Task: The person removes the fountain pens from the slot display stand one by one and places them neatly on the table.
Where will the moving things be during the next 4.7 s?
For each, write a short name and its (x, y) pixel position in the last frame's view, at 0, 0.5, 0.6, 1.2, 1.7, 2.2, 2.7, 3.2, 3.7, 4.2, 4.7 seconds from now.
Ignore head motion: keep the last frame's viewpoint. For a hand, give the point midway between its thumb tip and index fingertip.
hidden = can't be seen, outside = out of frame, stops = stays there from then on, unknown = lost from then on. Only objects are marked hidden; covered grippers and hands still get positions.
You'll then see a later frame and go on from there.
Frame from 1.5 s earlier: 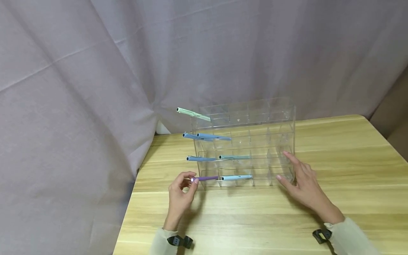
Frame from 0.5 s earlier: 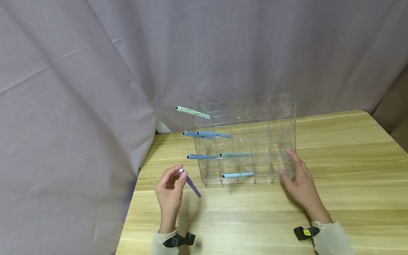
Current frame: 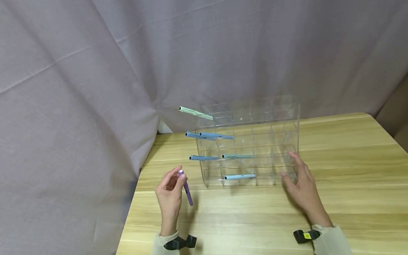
purple fountain pen: (187, 189) (179, 179) (180, 179) (189, 191) (190, 181) (192, 180) (199, 185) stops
left hand: (191, 170) (189, 172) (190, 173) (196, 176) (197, 179) (197, 178) (198, 172) (202, 160) (206, 156) stops

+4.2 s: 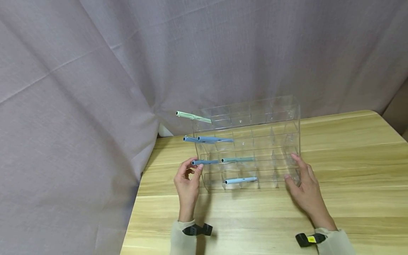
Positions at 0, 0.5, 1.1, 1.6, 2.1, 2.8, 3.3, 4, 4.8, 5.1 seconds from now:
grey-blue fountain pen: (205, 163) (204, 163) (194, 168) (185, 177) (177, 180) (174, 187) (175, 190) (179, 193) (183, 196) (183, 195)
left hand: (206, 161) (205, 161) (195, 164) (189, 166) (183, 170) (179, 173) (181, 174) (186, 181) (190, 183) (191, 183)

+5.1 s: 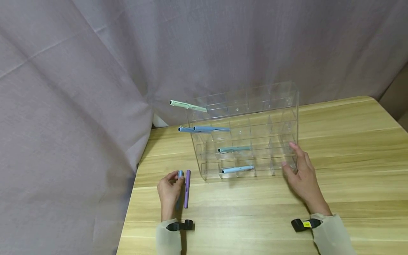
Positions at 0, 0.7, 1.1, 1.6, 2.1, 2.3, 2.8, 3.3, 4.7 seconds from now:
grey-blue fountain pen: (179, 188) (182, 187) (186, 184) stops
left hand: (188, 174) (188, 173) (189, 165) (191, 155) (190, 139) (189, 134) (191, 128) (193, 127) (186, 131)

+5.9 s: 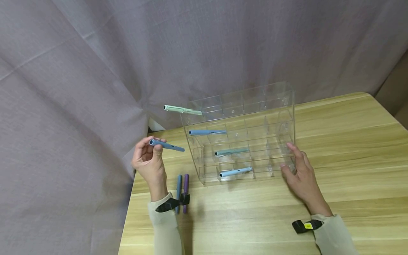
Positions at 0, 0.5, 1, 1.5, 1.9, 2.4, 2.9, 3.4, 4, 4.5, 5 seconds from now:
blue fountain pen: (167, 146) (163, 154) (159, 153) (161, 158) (166, 172) (169, 180) (169, 184) (171, 187) (171, 191) stops
left hand: (164, 141) (165, 143) (167, 146) (168, 152) (172, 158) (175, 165) (176, 169) (177, 171) (178, 175) (178, 178) (180, 179)

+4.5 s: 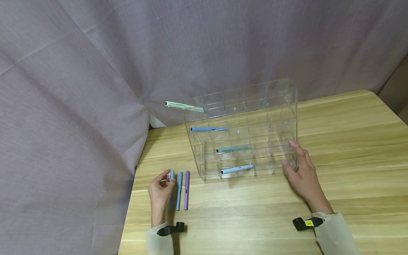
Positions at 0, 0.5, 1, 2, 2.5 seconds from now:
left hand: (179, 175) (181, 176) (179, 171) (183, 134) (182, 120)

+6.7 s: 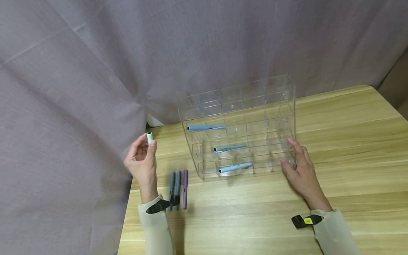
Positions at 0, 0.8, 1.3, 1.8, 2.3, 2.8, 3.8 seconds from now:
mint green fountain pen: (150, 140) (151, 149) (154, 158) (156, 166) (160, 170) (163, 176) (165, 177)
left hand: (158, 138) (159, 147) (162, 157) (165, 164) (168, 168) (172, 173) (173, 175)

